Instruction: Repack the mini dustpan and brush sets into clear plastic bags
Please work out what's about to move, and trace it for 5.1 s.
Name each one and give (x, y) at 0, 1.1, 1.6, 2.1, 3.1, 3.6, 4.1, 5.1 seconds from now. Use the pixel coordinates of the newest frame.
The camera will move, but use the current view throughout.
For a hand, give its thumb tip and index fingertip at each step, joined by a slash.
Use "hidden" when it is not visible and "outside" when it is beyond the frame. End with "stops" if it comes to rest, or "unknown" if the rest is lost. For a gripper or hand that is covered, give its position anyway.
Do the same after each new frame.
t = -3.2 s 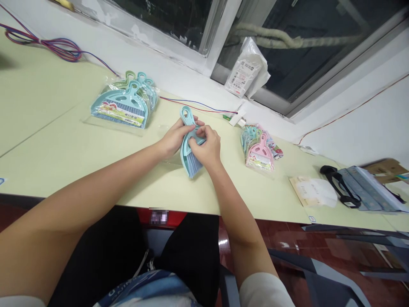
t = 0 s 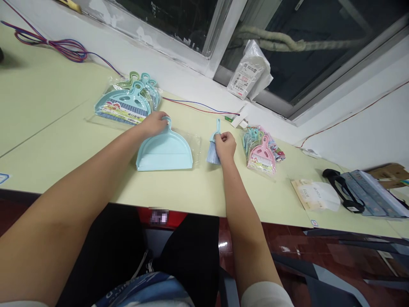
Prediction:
light blue mini brush: (215, 145) (226, 151) (211, 154) (209, 159) (209, 159) (209, 159) (207, 159) (210, 148)
left hand: (169, 124)/(171, 123) (165, 112)/(158, 112) (163, 107)/(156, 110) (166, 107)/(154, 106) (162, 103)/(159, 114) unknown
right hand: (218, 136)/(220, 139) (230, 141)/(232, 144) (213, 145)/(215, 147) (215, 139)/(220, 138) (229, 141)/(227, 140) (226, 139)/(230, 140) (208, 147)/(211, 150) (214, 138)/(218, 135)

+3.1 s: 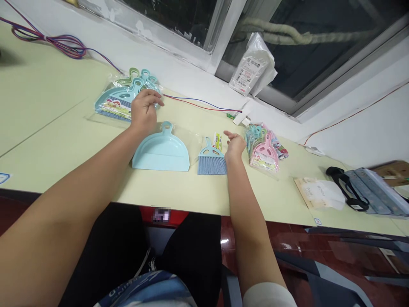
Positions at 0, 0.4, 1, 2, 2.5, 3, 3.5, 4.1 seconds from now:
light blue mini dustpan: (162, 151) (162, 151) (162, 151) (168, 142) (182, 143) (186, 150) (182, 155) (182, 154)
light blue mini brush: (211, 157) (211, 157) (209, 157) (212, 145) (202, 144) (190, 147) (188, 151) (187, 151)
right hand: (231, 139)/(229, 137) (228, 137)/(232, 138) (209, 145)/(213, 148) (216, 136)/(220, 133) (205, 134)/(204, 128) (194, 139)/(193, 132) (191, 139)/(191, 132) (191, 141)/(191, 134)

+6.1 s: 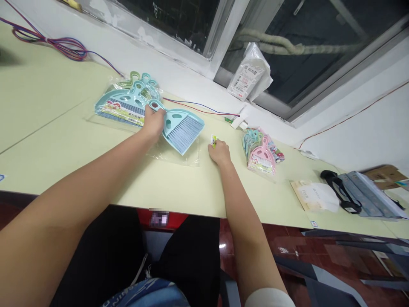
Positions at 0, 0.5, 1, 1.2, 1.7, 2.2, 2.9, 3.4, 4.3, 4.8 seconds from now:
light blue mini dustpan: (180, 128) (180, 130) (180, 129) (180, 128) (180, 128) (180, 130) (186, 132) (187, 133) stops
light blue mini brush: (178, 127) (178, 129) (178, 128) (178, 127) (178, 128) (178, 128) (183, 130) (184, 131) stops
colorful paper label card: (213, 142) (212, 141) (210, 144) (211, 146) (211, 150) (212, 136) (195, 136) stops
left hand: (166, 111)/(159, 107) (167, 114)/(161, 107) (168, 112)/(161, 107) (168, 113)/(161, 107) (167, 113)/(161, 105) (171, 112)/(161, 108) (176, 117)/(168, 111) unknown
right hand: (211, 145)/(213, 143) (212, 146)/(214, 142) (214, 151)/(215, 149) (212, 152)/(215, 144) (211, 141)/(213, 143) (219, 127)/(215, 124) (203, 134)/(203, 131) (201, 136)/(201, 135) (202, 136)/(200, 137) (201, 137)/(200, 138)

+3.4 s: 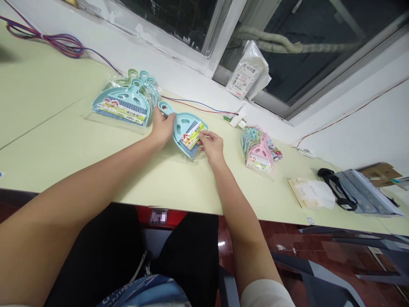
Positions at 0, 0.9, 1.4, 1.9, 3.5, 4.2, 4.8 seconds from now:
light blue mini dustpan: (186, 132) (188, 133) (189, 133) (189, 134) (190, 132) (208, 130) (217, 146)
light blue mini brush: (183, 129) (184, 130) (185, 130) (185, 130) (186, 130) (205, 128) (214, 145)
colorful paper label card: (193, 135) (193, 136) (193, 136) (193, 136) (193, 133) (212, 130) (223, 146)
clear plastic bag: (173, 152) (173, 152) (173, 152) (173, 152) (173, 152) (173, 152) (175, 137)
right hand: (200, 134)/(199, 133) (201, 134)/(198, 135) (200, 135)/(198, 136) (198, 137)/(198, 137) (209, 126)/(206, 129) (223, 131)/(215, 128) (230, 139)/(225, 139)

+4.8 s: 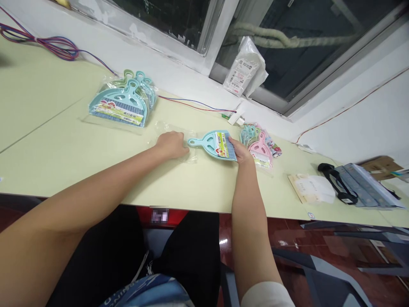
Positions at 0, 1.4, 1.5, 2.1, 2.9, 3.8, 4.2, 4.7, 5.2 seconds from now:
light blue mini dustpan: (216, 144) (212, 143) (213, 144) (205, 142) (208, 137) (203, 137) (203, 137) (203, 137) (200, 131)
light blue mini brush: (212, 143) (208, 143) (209, 143) (201, 141) (205, 135) (199, 136) (200, 136) (199, 135) (196, 129)
colorful paper label card: (221, 144) (217, 144) (218, 143) (210, 142) (212, 137) (208, 138) (208, 138) (208, 138) (205, 132)
clear plastic bag: (171, 136) (174, 134) (174, 131) (177, 136) (182, 133) (187, 133) (188, 132) (189, 133) (189, 129)
left hand: (188, 149)/(181, 144) (182, 144)/(183, 141) (181, 142)/(183, 139) (185, 141)/(183, 141) (167, 118)/(167, 122) (178, 124)/(173, 121) (178, 125)/(175, 121) (180, 132)/(176, 127) (176, 124)/(172, 120)
right hand: (228, 137)/(223, 138) (224, 136)/(219, 137) (224, 135)/(220, 137) (217, 135)/(212, 135) (220, 132)/(214, 133) (217, 131)/(212, 133) (217, 131)/(212, 132) (217, 130)/(212, 131) (217, 127)/(205, 133)

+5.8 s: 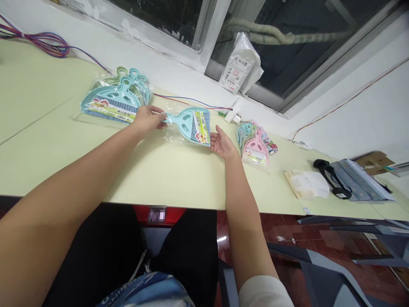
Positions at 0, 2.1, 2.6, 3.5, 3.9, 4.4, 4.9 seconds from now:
light blue mini dustpan: (192, 125) (191, 128) (196, 132) (197, 134) (197, 134) (197, 133) (196, 129)
light blue mini brush: (189, 125) (187, 127) (192, 131) (193, 132) (193, 132) (193, 131) (192, 128)
colorful paper label card: (199, 127) (197, 130) (201, 133) (202, 136) (203, 135) (202, 135) (200, 130)
clear plastic bag: (183, 125) (189, 129) (192, 132) (193, 133) (193, 133) (193, 133) (192, 129)
left hand: (169, 118)/(165, 114) (168, 117)/(165, 116) (175, 122)/(172, 119) (175, 123)/(173, 120) (175, 124)/(174, 121) (174, 123)/(173, 121) (170, 120)/(169, 120)
right hand: (215, 126)/(206, 133) (220, 120)/(217, 129) (210, 126)/(214, 131) (209, 126)/(210, 133) (211, 125)/(210, 131) (211, 124)/(210, 130) (217, 129)/(219, 131)

